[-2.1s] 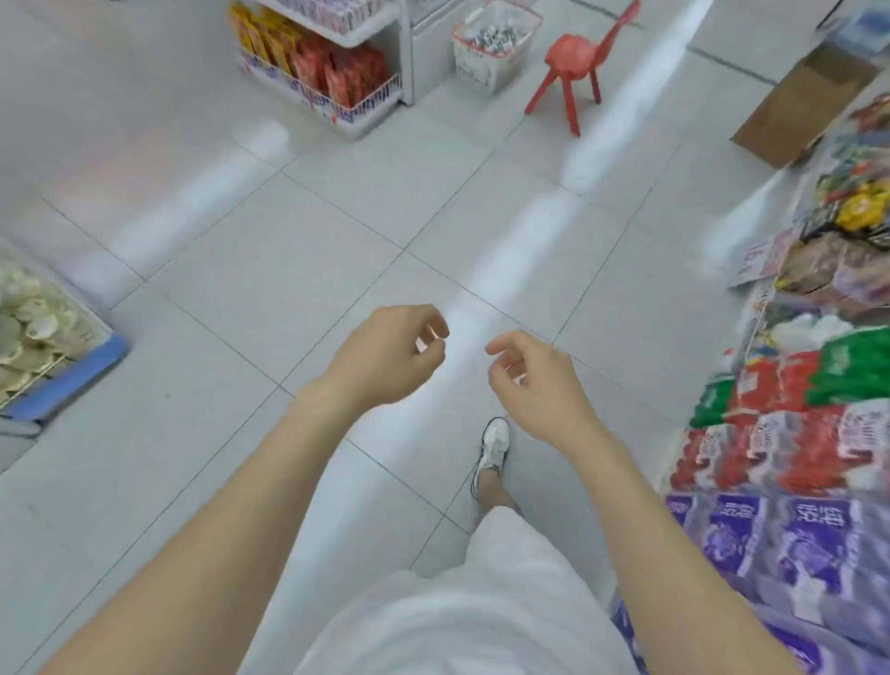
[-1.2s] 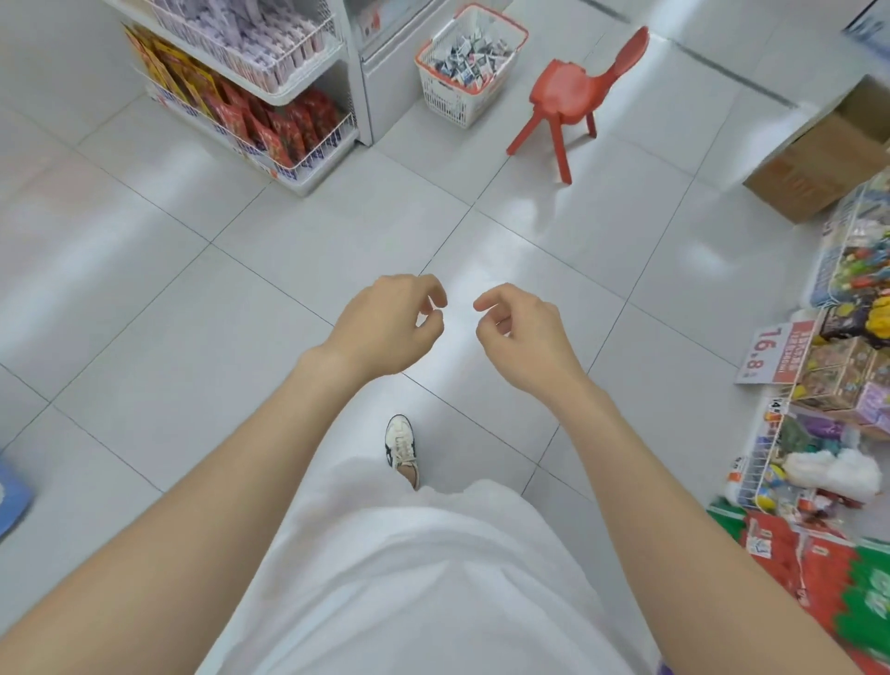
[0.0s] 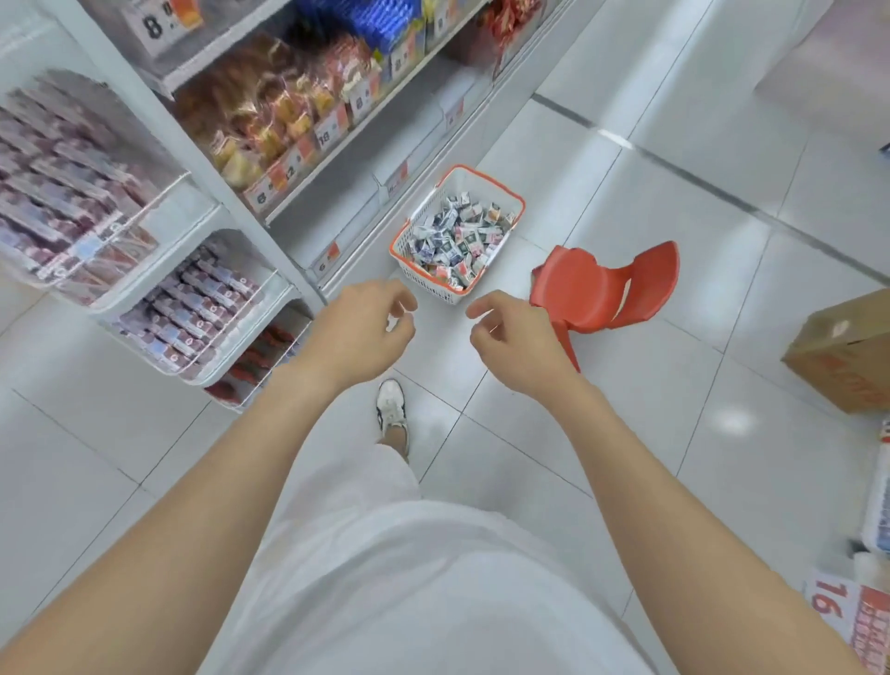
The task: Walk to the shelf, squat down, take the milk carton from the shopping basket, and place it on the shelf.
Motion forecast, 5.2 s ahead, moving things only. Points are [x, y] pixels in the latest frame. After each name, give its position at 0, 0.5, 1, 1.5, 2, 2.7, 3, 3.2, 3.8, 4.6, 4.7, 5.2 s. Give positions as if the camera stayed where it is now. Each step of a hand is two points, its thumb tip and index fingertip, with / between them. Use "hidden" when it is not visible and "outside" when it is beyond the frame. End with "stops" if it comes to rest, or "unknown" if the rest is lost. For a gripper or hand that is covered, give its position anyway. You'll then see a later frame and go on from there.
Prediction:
left hand: [404, 319]/[411, 313] [453, 105]/[460, 112] [466, 6]/[467, 18] [441, 28]/[439, 31] [456, 99]/[456, 98] [457, 198]/[449, 201] [464, 200]/[456, 203] [459, 203]/[454, 204] [433, 238]/[434, 234] [478, 243]/[465, 237] [479, 243]/[464, 238] [470, 229]/[461, 236]
right hand: [484, 331]/[471, 320] [522, 115]/[511, 111] [496, 10]/[483, 8] [470, 8]/[459, 9] [472, 79]/[460, 87] [453, 189]/[448, 188] [474, 191]/[466, 189] [485, 189]/[479, 187] [455, 183]/[460, 179] [472, 205]/[475, 207] [469, 203]/[472, 205] [462, 207]/[452, 213]

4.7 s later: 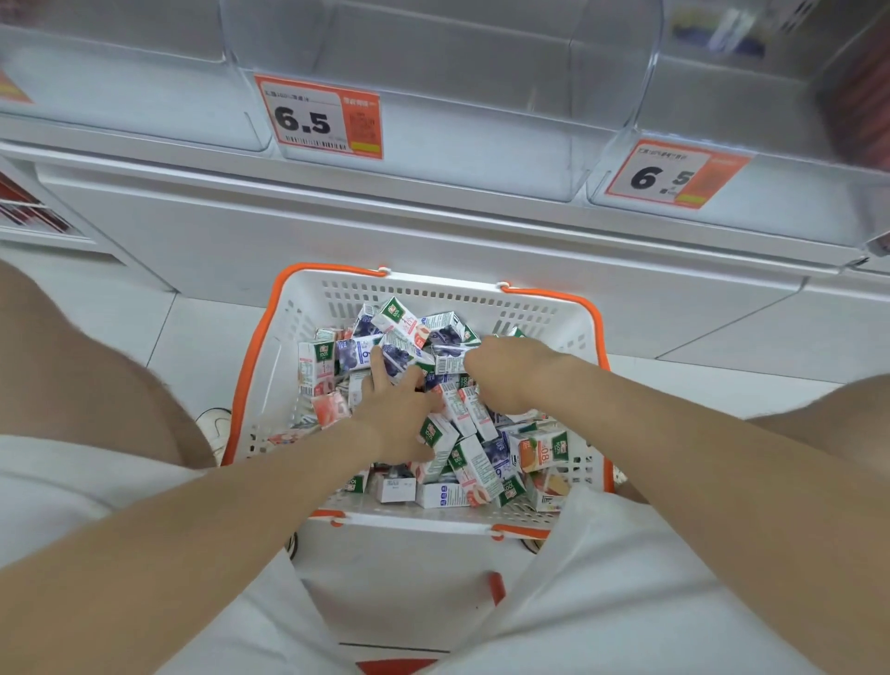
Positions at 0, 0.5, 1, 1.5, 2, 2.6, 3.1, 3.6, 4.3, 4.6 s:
pink peach drink carton: hidden [430, 404] [391, 336] [404, 291] [491, 214] [578, 138] [517, 152] [313, 34] outside outside
purple grape drink carton: [451, 363] [451, 363] [447, 354] [452, 325] [630, 200] [711, 81] [664, 127] stops
left hand: [434, 453]/[438, 409] [440, 413]/[408, 398] [412, 310]/[375, 318] [442, 263]/[406, 263] [510, 189]/[492, 169] [576, 163]/[562, 117] [519, 148]/[512, 121] [337, 54]/[348, 14] [6, 118]/outside [34, 141]/outside
right hand: [503, 372]/[498, 383] [498, 364]/[476, 351] [483, 373]/[447, 330] [459, 331]/[474, 319] [614, 101]/[631, 120] [708, 71]/[725, 37] [703, 85]/[677, 73] [331, 79]/outside outside outside

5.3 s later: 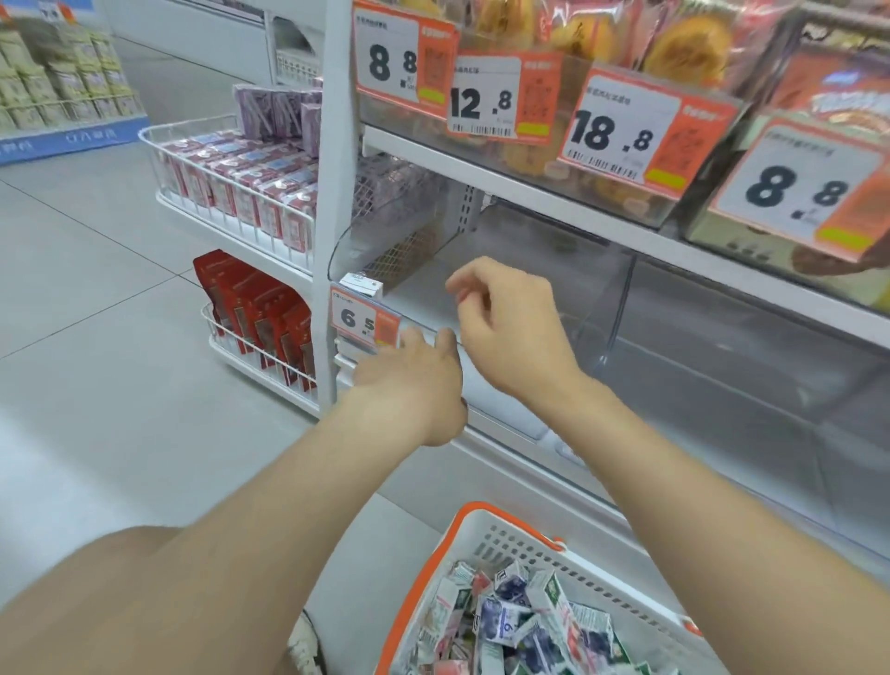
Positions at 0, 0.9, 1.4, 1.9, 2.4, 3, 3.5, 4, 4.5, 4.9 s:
clear plastic shelf bin: [751, 411] [765, 422] [788, 440] [791, 449] [810, 470] stops
clear plastic shelf bin: [480, 313] [439, 290] [428, 292] [419, 293] [416, 285] stops
left hand: [454, 393]/[433, 357] [523, 387]/[556, 391] [510, 397]/[557, 404] [528, 414]/[539, 429] [609, 453]/[628, 407] [852, 624]/outside [773, 586]/[879, 578] [831, 601]/outside outside outside/[586, 673]
right hand: [481, 297]/[454, 287] [730, 488]/[692, 447] [743, 517]/[709, 483] [732, 530]/[712, 508] [783, 564]/[767, 500] outside outside outside outside outside

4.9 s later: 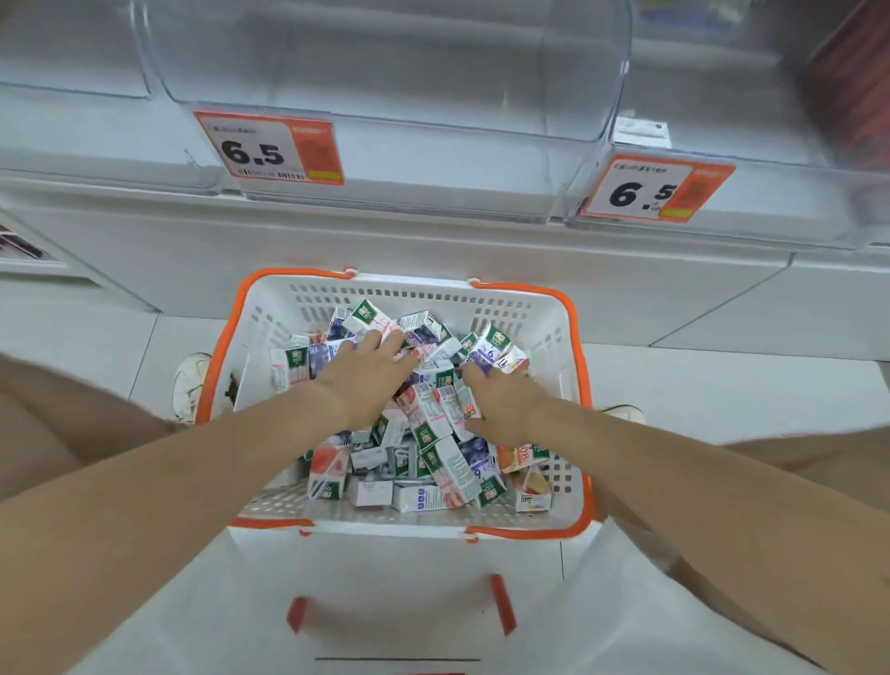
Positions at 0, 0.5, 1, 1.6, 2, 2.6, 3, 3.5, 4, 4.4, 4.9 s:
orange fruit drink carton: [467, 409] [455, 415] [458, 315] [407, 97] outside [239, 100] [239, 104] stops
purple grape drink carton: hidden hidden [387, 326] [316, 115] [110, 16] [141, 98] [262, 33] [525, 78] [748, 50] [749, 108] [692, 150]
left hand: [365, 390]/[404, 356] [366, 374]/[387, 358] [372, 352]/[354, 347] [307, 125]/[315, 93] [104, 42]/[92, 0] [149, 129]/[132, 75] [250, 18]/outside [512, 101]/[489, 112] [631, 56]/[647, 111] [599, 211]/[619, 135] [560, 209]/[592, 159]
right hand: [472, 419]/[473, 379] [484, 453]/[452, 394] [431, 345]/[460, 286] outside/[380, 87] outside [239, 81]/[231, 87] outside [533, 28]/[537, 38] outside [728, 88]/[758, 78] [757, 61]/[714, 71]

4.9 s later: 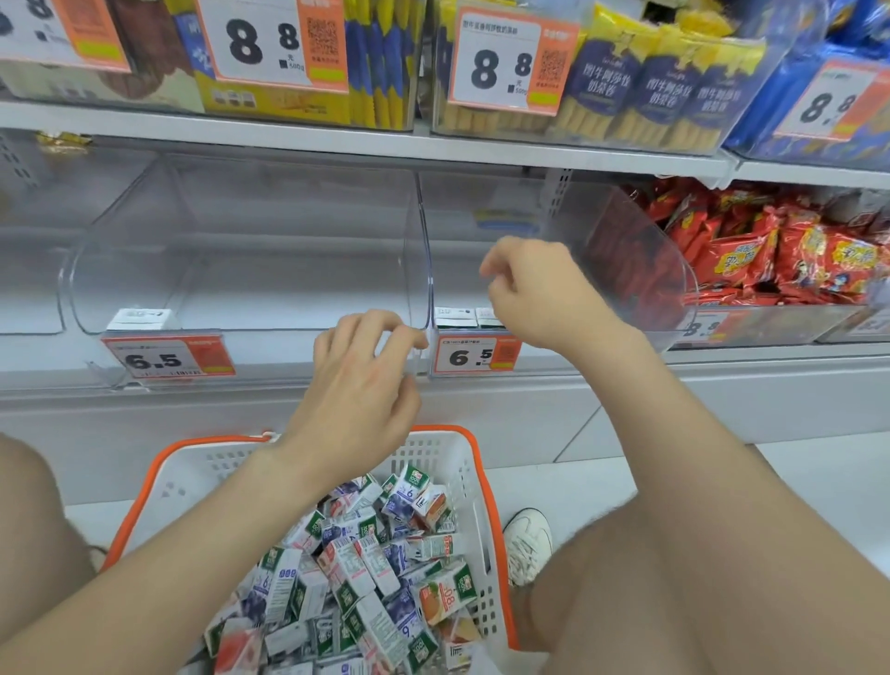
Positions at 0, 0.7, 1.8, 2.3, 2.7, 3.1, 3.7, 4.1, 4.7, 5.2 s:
pink peach drink carton: hidden [347, 511] [297, 461] [173, 368] [186, 382] [187, 376] [17, 367] outside outside outside
orange fruit drink carton: hidden hidden [367, 471] [265, 311] [227, 296] [195, 324] stops
left hand: [401, 379]/[417, 344] [319, 568]/[360, 530] [303, 482]/[303, 441] [184, 364]/[182, 334] [197, 415]/[185, 366] [195, 405]/[190, 359] [8, 357]/[9, 316] outside outside outside
right hand: [506, 279]/[489, 282] [414, 537]/[408, 546] [353, 491]/[354, 434] [251, 319]/[274, 282] [232, 302]/[223, 278] [214, 298]/[200, 305] [15, 340]/[25, 325] outside outside outside

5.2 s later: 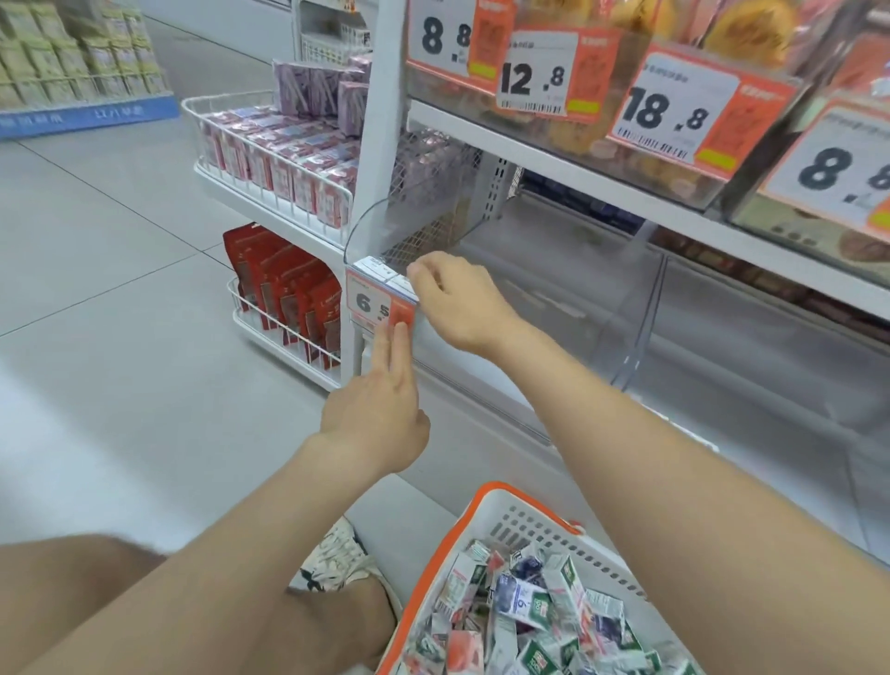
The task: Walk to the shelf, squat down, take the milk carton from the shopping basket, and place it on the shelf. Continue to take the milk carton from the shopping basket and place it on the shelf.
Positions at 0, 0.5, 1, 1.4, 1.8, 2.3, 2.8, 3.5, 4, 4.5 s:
pink peach drink carton: hidden outside outside outside outside [745, 622] [715, 547] [505, 290] [434, 329] [486, 346]
purple grape drink carton: hidden hidden hidden outside [560, 665] [651, 558] [633, 484] [443, 394] [443, 427] [656, 479]
left hand: [416, 405]/[397, 320] [515, 615]/[516, 599] outside/[563, 661] [495, 650]/[552, 648] outside/[574, 651] [679, 562]/[683, 529] [657, 492]/[665, 459] [436, 409]/[434, 375] [428, 421]/[437, 413] [676, 440]/[642, 417]
right hand: [416, 267]/[416, 295] [616, 652]/[608, 662] outside outside outside [723, 542]/[693, 513] [704, 483]/[682, 456] [514, 290]/[523, 249] [483, 317]/[471, 320] [685, 473]/[669, 410]

